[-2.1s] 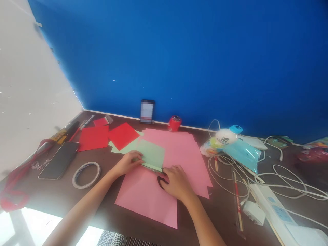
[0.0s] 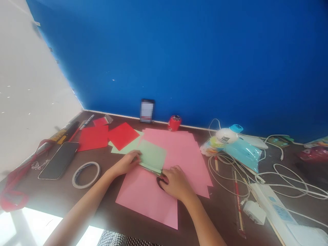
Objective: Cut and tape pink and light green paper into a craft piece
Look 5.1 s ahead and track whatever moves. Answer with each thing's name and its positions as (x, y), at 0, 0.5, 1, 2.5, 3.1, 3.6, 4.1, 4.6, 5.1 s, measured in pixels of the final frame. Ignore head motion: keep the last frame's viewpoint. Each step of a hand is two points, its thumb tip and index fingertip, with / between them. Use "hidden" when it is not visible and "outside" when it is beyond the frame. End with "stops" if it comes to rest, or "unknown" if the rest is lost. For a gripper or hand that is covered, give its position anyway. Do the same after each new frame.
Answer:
dark-handled scissors: (158, 176) (158, 176) (158, 175) (159, 174) (159, 170) (163, 163) (163, 160) (163, 158) (163, 163)
light green paper sheet: (152, 156) (152, 156) (152, 156) (153, 154) (144, 147) (138, 148) (146, 153) (143, 165) (136, 159)
left hand: (140, 160)/(138, 162) (140, 160)/(138, 163) (140, 160)/(138, 163) (142, 160)/(141, 162) (138, 154)/(137, 156) (138, 155)/(140, 154) (139, 160)/(143, 154) (142, 166)/(144, 158) (143, 164)/(139, 149)
right hand: (162, 179)/(166, 182) (163, 178)/(167, 182) (163, 178)/(167, 182) (164, 175)/(167, 179) (166, 174)/(165, 170) (168, 169)/(169, 165) (166, 168)/(168, 164) (164, 167)/(167, 162) (168, 170)/(170, 168)

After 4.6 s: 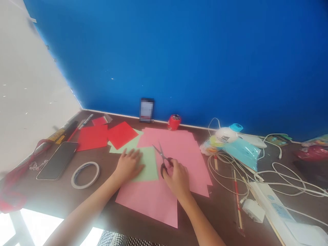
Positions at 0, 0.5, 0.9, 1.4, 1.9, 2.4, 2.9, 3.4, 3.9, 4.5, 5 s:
dark-handled scissors: (163, 158) (163, 162) (163, 164) (163, 165) (164, 162) (163, 162) (159, 166) (162, 162) (166, 159) stops
light green paper sheet: (143, 164) (135, 159) (136, 158) (136, 158) (139, 156) (137, 157) (136, 162) (138, 160) (138, 154) (140, 158) (139, 157)
left hand: (142, 165)/(144, 157) (143, 163)/(139, 148) (141, 162)/(137, 148) (142, 161)/(138, 148) (139, 156)/(135, 144) (133, 148)/(128, 135) (138, 155)/(138, 143) (129, 147)/(133, 144) (126, 142)/(129, 143) (128, 143)/(131, 143) (128, 143)/(131, 142)
right hand: (164, 166)/(167, 161) (168, 169)/(170, 167) (168, 171)/(170, 172) (168, 171)/(170, 174) (169, 167)/(170, 169) (170, 166)/(169, 165) (168, 169)/(165, 169) (169, 169)/(167, 166) (172, 166)/(173, 162) stops

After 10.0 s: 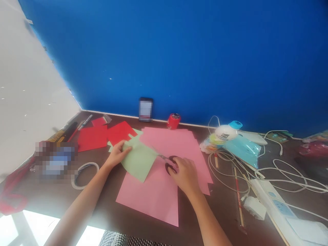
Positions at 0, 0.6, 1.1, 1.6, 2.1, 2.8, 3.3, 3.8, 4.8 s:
dark-handled scissors: (165, 159) (165, 159) (164, 159) (165, 159) (164, 160) (163, 160) (163, 161) (163, 167) (165, 170)
light green paper sheet: (139, 159) (139, 159) (138, 159) (138, 159) (139, 160) (141, 165) (140, 165) (139, 171) (139, 174)
left hand: (131, 147)/(130, 148) (131, 147)/(130, 148) (131, 147)/(130, 147) (131, 147)/(132, 143) (132, 148)/(133, 145) (135, 151)/(136, 148) (135, 150)/(135, 148) (135, 150)/(135, 148) (136, 152)/(137, 150)
right hand: (171, 165)/(171, 161) (171, 165)/(170, 162) (172, 165)/(170, 163) (173, 165)/(170, 163) (172, 166)/(170, 164) (170, 167)/(169, 164) (170, 167)/(168, 165) (164, 172)/(173, 176) (164, 173)/(174, 178)

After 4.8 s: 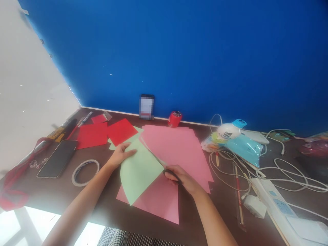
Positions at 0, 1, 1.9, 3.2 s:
dark-handled scissors: (166, 169) (164, 169) (164, 167) (174, 153)
light green paper sheet: (140, 172) (139, 171) (139, 169) (125, 147)
right hand: (165, 172)/(175, 177) (163, 171)/(172, 177) (163, 171)/(172, 177) (176, 160)/(178, 158)

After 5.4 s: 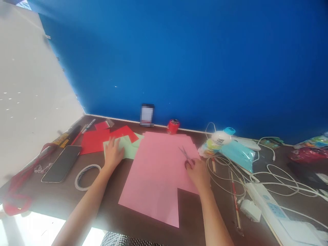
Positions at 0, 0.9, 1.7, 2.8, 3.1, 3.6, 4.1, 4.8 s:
narrow light green paper strip: (128, 143) (138, 150) (145, 159) (154, 154) (155, 160) (153, 163) (155, 164) (144, 155)
pink paper sheet: (151, 191) (153, 194) (148, 202) (153, 200) stops
left hand: (122, 148)/(121, 140) (133, 155)/(138, 152) (152, 180)/(155, 164) (149, 166)/(149, 153) (144, 163)/(149, 157) (143, 163)/(149, 159) (152, 166)/(155, 161) (146, 160)/(147, 160)
right hand: (190, 161)/(190, 159) (161, 174)/(155, 167) (158, 171)/(154, 160) (162, 166)/(163, 156) (164, 165)/(161, 161) (165, 166)/(159, 166) (158, 166)/(158, 167) (187, 161)/(187, 161)

